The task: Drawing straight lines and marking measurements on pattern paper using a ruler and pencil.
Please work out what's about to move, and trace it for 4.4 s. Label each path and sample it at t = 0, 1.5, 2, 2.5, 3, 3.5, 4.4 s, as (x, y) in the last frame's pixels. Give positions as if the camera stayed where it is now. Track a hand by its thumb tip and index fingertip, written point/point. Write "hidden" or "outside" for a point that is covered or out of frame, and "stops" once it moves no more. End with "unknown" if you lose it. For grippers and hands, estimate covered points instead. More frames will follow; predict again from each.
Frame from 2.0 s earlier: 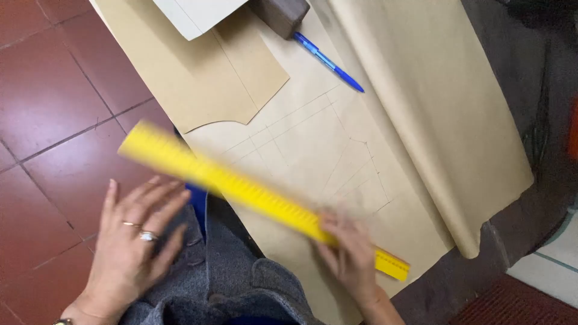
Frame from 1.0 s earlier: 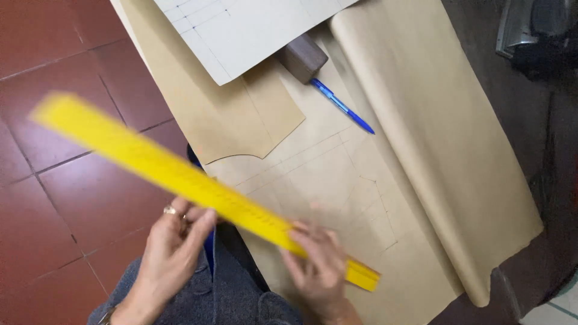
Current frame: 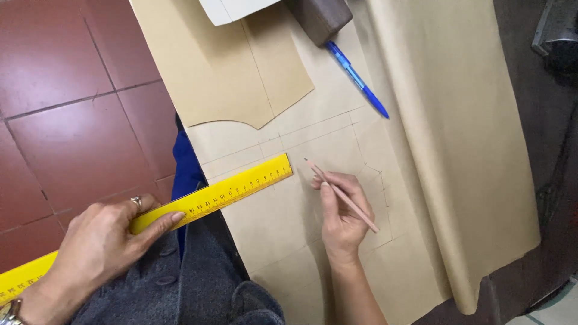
wooden pencil: (342, 195) (334, 207) (327, 209) (326, 209) (326, 209) (326, 209) (326, 204)
left hand: (177, 219)/(153, 226) (174, 217)/(158, 223) (173, 218)/(161, 220) stops
right hand: (326, 185)/(324, 177) (316, 196)/(306, 189) (306, 197)/(300, 194) (306, 197)/(300, 194) (305, 197)/(300, 194) (305, 197)/(299, 194) (308, 200)/(302, 198)

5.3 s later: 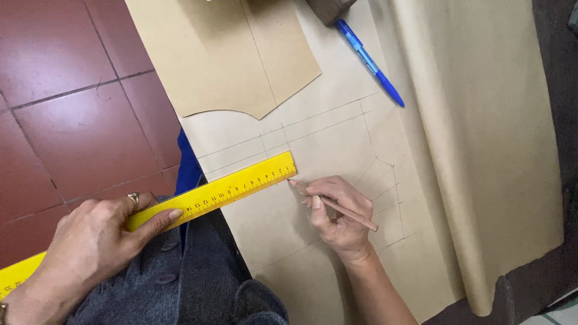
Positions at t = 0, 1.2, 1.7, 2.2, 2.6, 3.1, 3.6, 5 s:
yellow plastic ruler: (145, 218) (139, 215) (207, 215) (268, 215) (284, 236) (283, 240) (284, 236) (287, 236)
wooden pencil: (333, 204) (347, 200) (378, 211) (321, 296) (327, 299) stops
right hand: (314, 195)/(308, 191) (328, 192)/(321, 190) (365, 205)/(357, 185) (290, 294)/(306, 275) (296, 300)/(311, 286) (305, 291)/(317, 282) (288, 312)/(310, 288) (289, 310)/(309, 287)

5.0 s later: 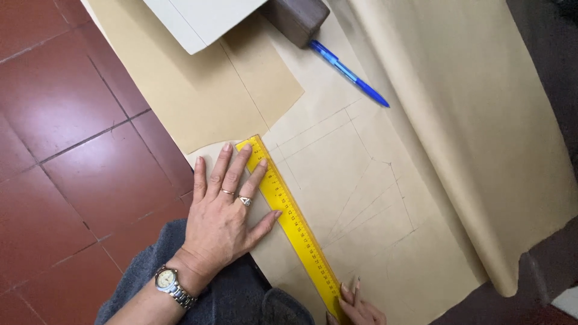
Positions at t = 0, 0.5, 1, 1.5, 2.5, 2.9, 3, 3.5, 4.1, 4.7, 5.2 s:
wooden pencil: (356, 301) (358, 298) (359, 296) (357, 300) (355, 304) (356, 304) (356, 302) (366, 284) (296, 193) (299, 187) (321, 217)

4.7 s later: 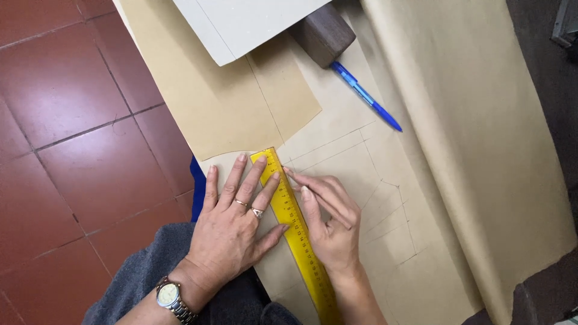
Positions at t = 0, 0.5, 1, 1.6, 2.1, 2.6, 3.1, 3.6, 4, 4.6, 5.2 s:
yellow plastic ruler: (305, 257) (310, 255) (311, 267) (299, 267) (306, 275) (314, 273) outside (255, 268) (100, 242) (278, 37) (334, 130)
wooden pencil: (318, 199) (336, 230) (363, 308) (345, 321) (345, 314) (354, 307) outside outside outside outside (299, 275)
left hand: (286, 228)/(279, 174) (293, 228)/(279, 171) (285, 235)/(272, 181) (247, 248)/(243, 215) (207, 269)/(207, 240) (233, 293)/(235, 267) outside/(312, 323) (236, 317)/(198, 270) (75, 223)/(91, 219) (245, 26)/(249, 18) (393, 111)/(378, 109)
right hand: (306, 189)/(292, 174) (322, 221)/(308, 208) (348, 320)/(341, 297) outside/(334, 302) outside/(334, 296) outside/(339, 292) outside outside/(327, 312) outside/(329, 314) outside/(371, 299) (289, 267)/(301, 245)

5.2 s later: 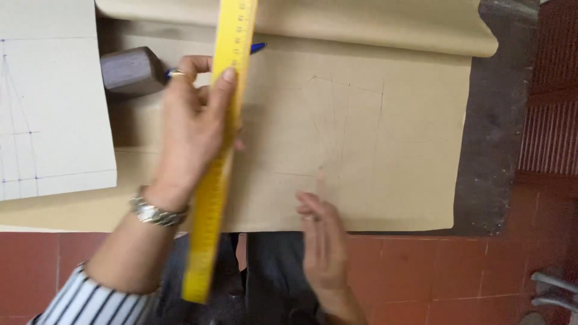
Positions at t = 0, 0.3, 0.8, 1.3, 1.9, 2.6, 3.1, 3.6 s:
yellow plastic ruler: (221, 131) (190, 141) (247, 238) (263, 245) stops
wooden pencil: (322, 217) (394, 172) (366, 135) (352, 138) (348, 139) (342, 144) (327, 163) (322, 166)
left hand: (229, 74)/(224, 81) (196, 147)/(185, 135) (259, 228)/(236, 204) (272, 233)/(252, 207) stops
right hand: (311, 220)/(303, 200) (385, 169)/(374, 149) (354, 135)/(341, 129) (340, 138)/(328, 136) (337, 138)/(324, 137) (331, 145)/(320, 145) (315, 166)/(304, 164) (310, 169)/(298, 166)

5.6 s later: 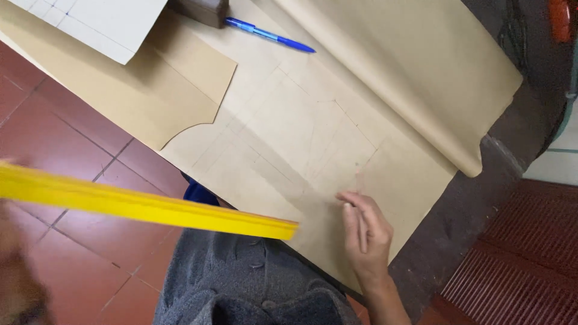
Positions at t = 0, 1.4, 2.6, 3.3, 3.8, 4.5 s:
yellow plastic ruler: (104, 200) (363, 212) (385, 274) (390, 278) (382, 272) (379, 270)
wooden pencil: (361, 208) (391, 237) (416, 288) (407, 285) (422, 300) (421, 299)
left hand: (31, 179)/(16, 162) (113, 61)/(103, 39) (229, 153)/(240, 119) (294, 238)/(310, 216) (286, 236)/(305, 216) (284, 236)/(306, 216)
right hand: (345, 208)/(339, 195) (368, 241)/(380, 219) (388, 294)/(400, 274) (379, 290)/(392, 269) (392, 297)/(410, 285) (392, 295)/(408, 287)

